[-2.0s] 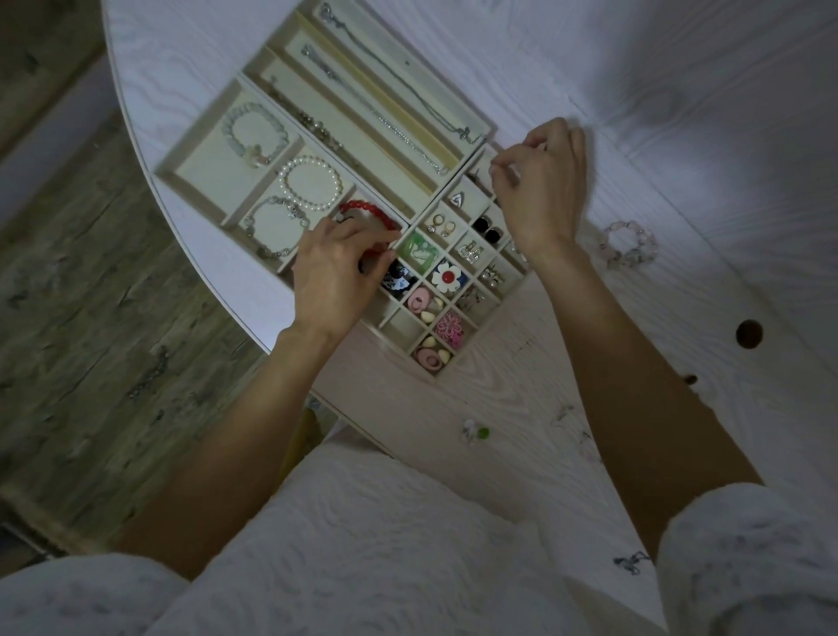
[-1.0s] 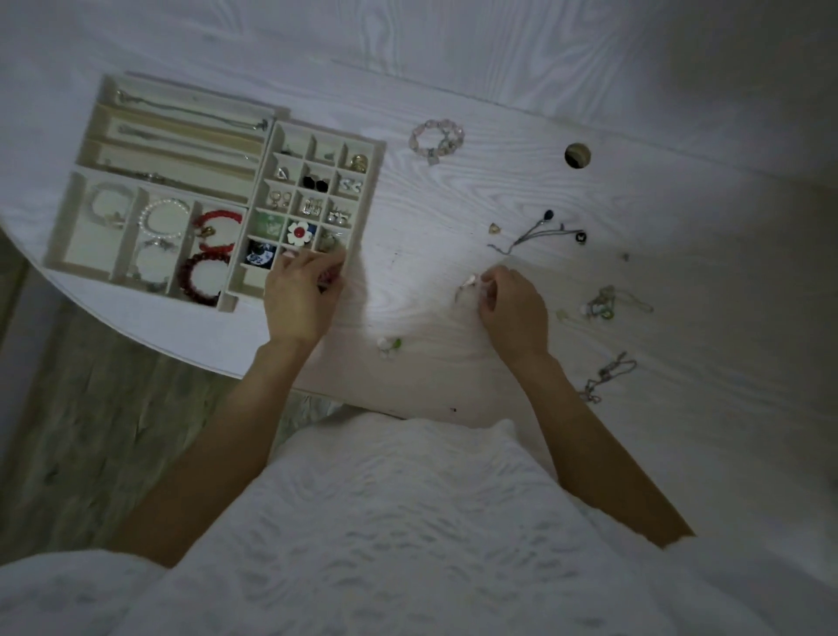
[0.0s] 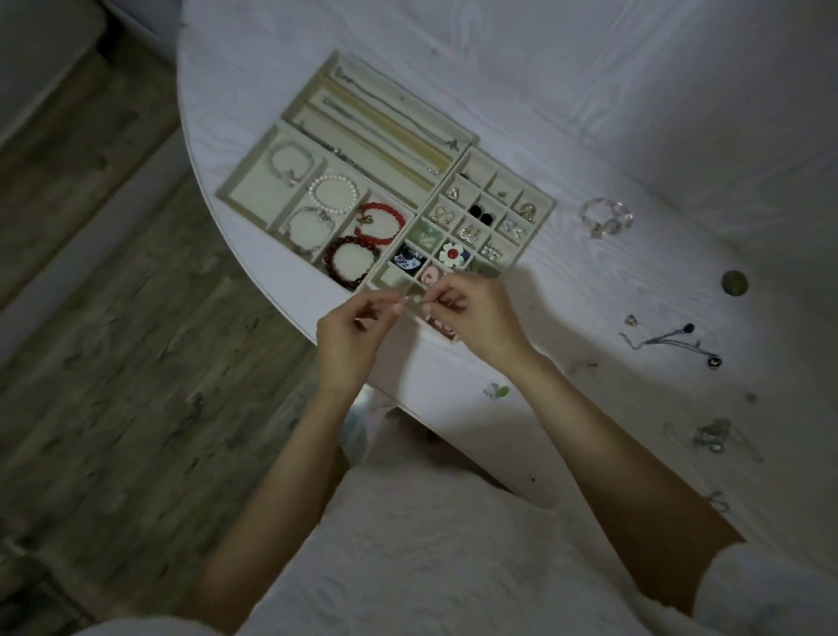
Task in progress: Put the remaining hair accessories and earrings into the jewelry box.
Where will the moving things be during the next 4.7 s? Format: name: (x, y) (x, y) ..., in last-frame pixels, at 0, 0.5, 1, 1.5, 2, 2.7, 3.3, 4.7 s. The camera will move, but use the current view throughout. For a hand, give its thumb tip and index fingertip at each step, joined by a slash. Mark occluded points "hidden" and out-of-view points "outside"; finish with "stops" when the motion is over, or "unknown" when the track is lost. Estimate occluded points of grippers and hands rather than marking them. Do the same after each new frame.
pale dangling earring: (416, 303) (403, 283) (389, 283) (388, 282) (390, 283) (382, 280) (392, 281) (392, 281)
pale dangling earring: (583, 368) (583, 368) (583, 368) (583, 368) (583, 368) (583, 368) (583, 368) (400, 293)
left hand: (401, 305)/(401, 297) (379, 282)/(367, 261) (366, 288)/(375, 278) (360, 293)/(377, 280) (362, 292)/(374, 276) (354, 297)/(371, 276) (491, 403)/(491, 384) (405, 289)/(398, 287)
right hand: (426, 310)/(427, 301) (409, 283)/(408, 272) (407, 291)/(409, 289) (402, 289)/(398, 278) (409, 296)/(405, 288) (398, 294)/(393, 286) (582, 425)/(582, 394) (404, 285)/(409, 282)

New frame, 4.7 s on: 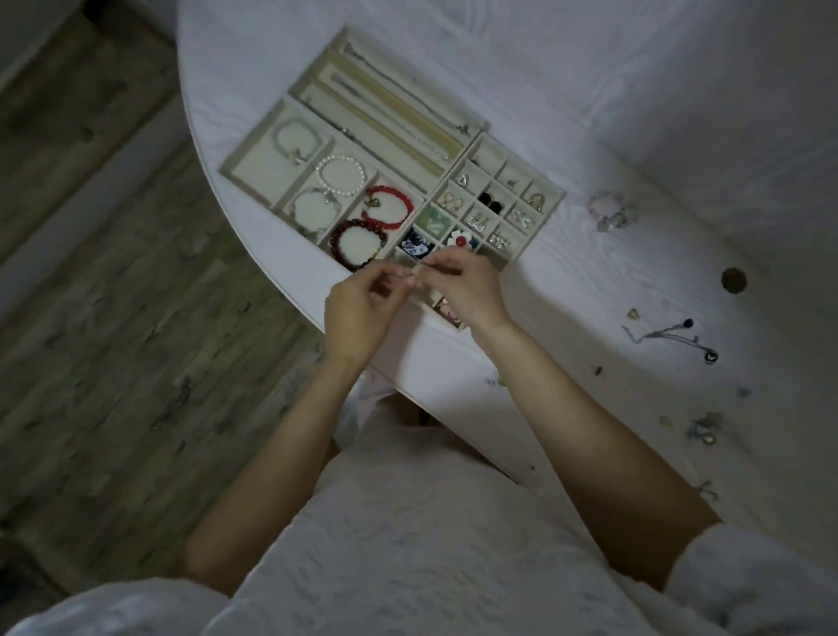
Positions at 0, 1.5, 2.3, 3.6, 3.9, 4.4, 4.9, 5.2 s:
green and white flower earring: (498, 380) (498, 380) (498, 380) (424, 283) stops
left hand: (414, 274)/(406, 272) (374, 274)/(383, 261) (405, 317)/(417, 291) (376, 281)/(389, 260) (397, 299)/(413, 282) (392, 290)/(415, 274) (404, 294)/(411, 291) (395, 293)/(411, 283)
right hand: (413, 271)/(418, 267) (429, 277)/(409, 260) (508, 353)/(510, 333) (455, 280)/(443, 275) (443, 300)/(441, 296) (430, 290)/(432, 288) (442, 288)/(444, 287) (435, 290)/(435, 289)

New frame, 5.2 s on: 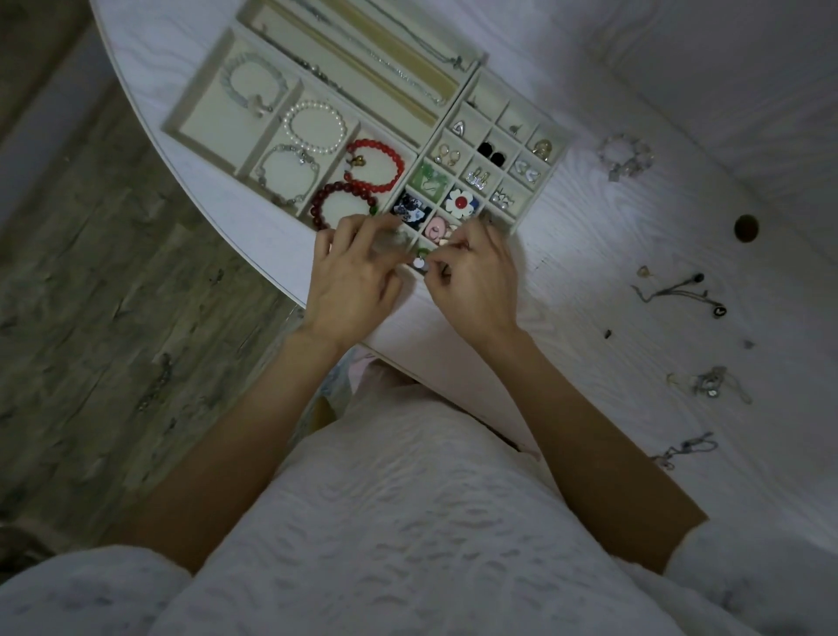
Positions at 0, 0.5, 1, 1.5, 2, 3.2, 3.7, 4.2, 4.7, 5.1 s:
green and white flower earring: (707, 384) (707, 384) (707, 384) (707, 384) (714, 383) (445, 270) (433, 254) (433, 263) (427, 261) (420, 254)
left hand: (392, 269)/(408, 255) (396, 270)/(407, 258) (397, 266)/(410, 252) (613, 376)/(621, 362) (650, 378)/(672, 341) (435, 282)/(437, 276) (389, 278)/(399, 266) (414, 271)/(413, 266) (411, 256)/(411, 252) (376, 260)/(377, 241)
right hand: (435, 262)/(435, 260) (436, 268)/(435, 271) (441, 270)/(436, 270) (666, 422)/(658, 404) (692, 397)/(712, 386) (442, 258)/(446, 249) (437, 259)/(436, 237) (446, 268)/(443, 257) (444, 257)/(444, 258) (426, 262)/(428, 273)

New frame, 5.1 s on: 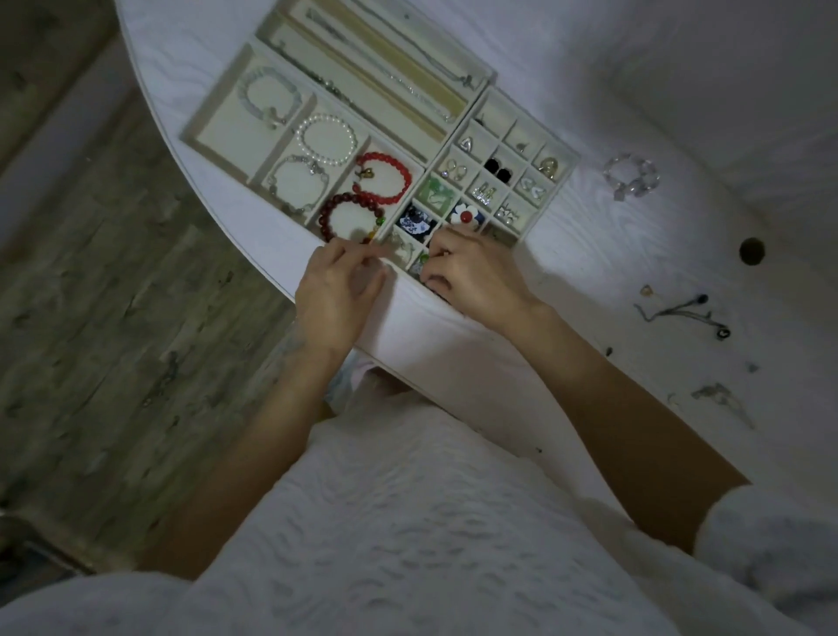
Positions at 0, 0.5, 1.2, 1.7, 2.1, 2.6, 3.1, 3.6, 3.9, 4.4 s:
small dark stud earring: (609, 350) (609, 350) (609, 350) (609, 350) (609, 350) (609, 350) (604, 347) (583, 321) (521, 172) (496, 112)
left hand: (380, 269)/(382, 251) (385, 263)/(382, 253) (382, 262)/(381, 249) (376, 264)/(382, 248) (388, 265)/(395, 257) (453, 307)/(444, 290) (466, 309)/(471, 289) (447, 254)/(441, 235) (399, 210)/(389, 186) (404, 200)/(400, 182)
right hand: (429, 273)/(431, 284) (439, 266)/(438, 267) (462, 273)/(449, 262) (448, 287)/(442, 280) (445, 289)/(432, 283) (534, 317)/(523, 309) (604, 346)/(602, 344) (584, 324)/(580, 324) (530, 181)/(523, 165) (506, 106)/(499, 104)

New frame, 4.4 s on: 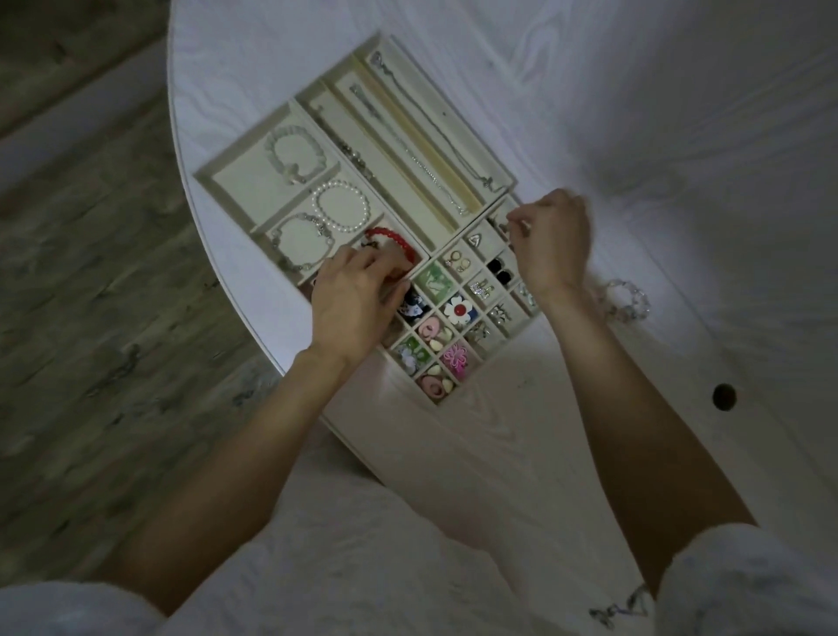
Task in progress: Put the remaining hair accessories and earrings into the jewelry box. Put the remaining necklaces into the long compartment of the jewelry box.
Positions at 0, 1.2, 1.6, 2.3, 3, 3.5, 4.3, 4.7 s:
dark necklace with black pendants: (661, 452) (661, 452) (661, 452) (644, 433) (659, 479) (659, 479) (679, 498) (699, 523)
left hand: (403, 282)/(402, 265) (403, 282)/(405, 269) (529, 384)/(538, 366) (568, 449)/(580, 436) (609, 489)/(612, 474) (573, 497)/(581, 482) (630, 499)/(652, 478) (668, 510)/(674, 521)
right hand: (517, 215)/(512, 211) (515, 220)/(510, 221) (631, 409)/(623, 397) (684, 467)/(684, 460) (638, 535)/(653, 537) (642, 515)/(637, 489) (707, 516)/(699, 516) (797, 551)/(796, 549)

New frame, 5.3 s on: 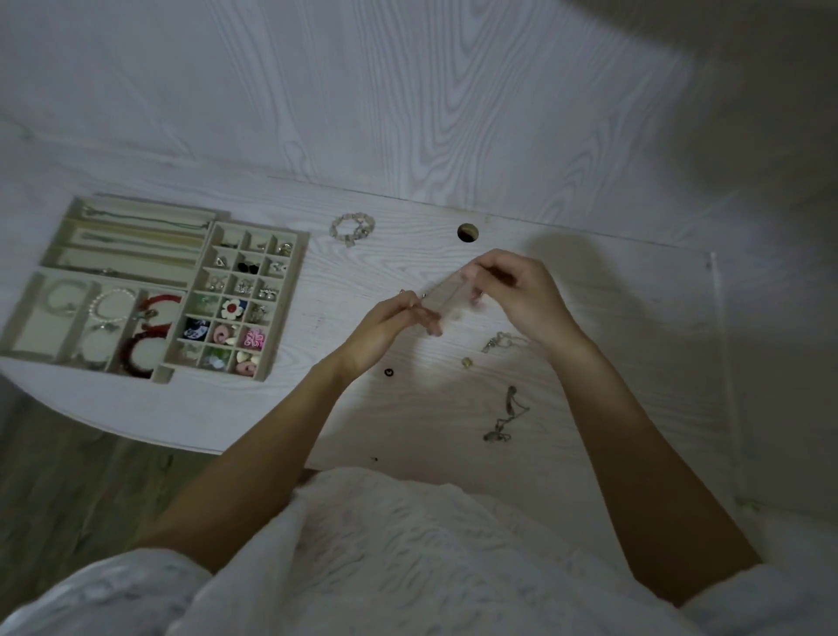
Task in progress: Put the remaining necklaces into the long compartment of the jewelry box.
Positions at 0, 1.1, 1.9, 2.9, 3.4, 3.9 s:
dark necklace with black pendants: (439, 291) (89, 265) (94, 254) (75, 254) (67, 245) (27, 232)
left hand: (424, 313)/(434, 328) (53, 270)/(48, 266) (63, 267)/(54, 257) (67, 275)/(61, 267) (64, 262)/(60, 262) (55, 245)/(57, 251)
right hand: (465, 271)/(460, 276) (187, 264)/(186, 264) (191, 274)/(183, 272) (191, 275)/(186, 280) (213, 291)/(197, 289) (168, 262)/(173, 271)

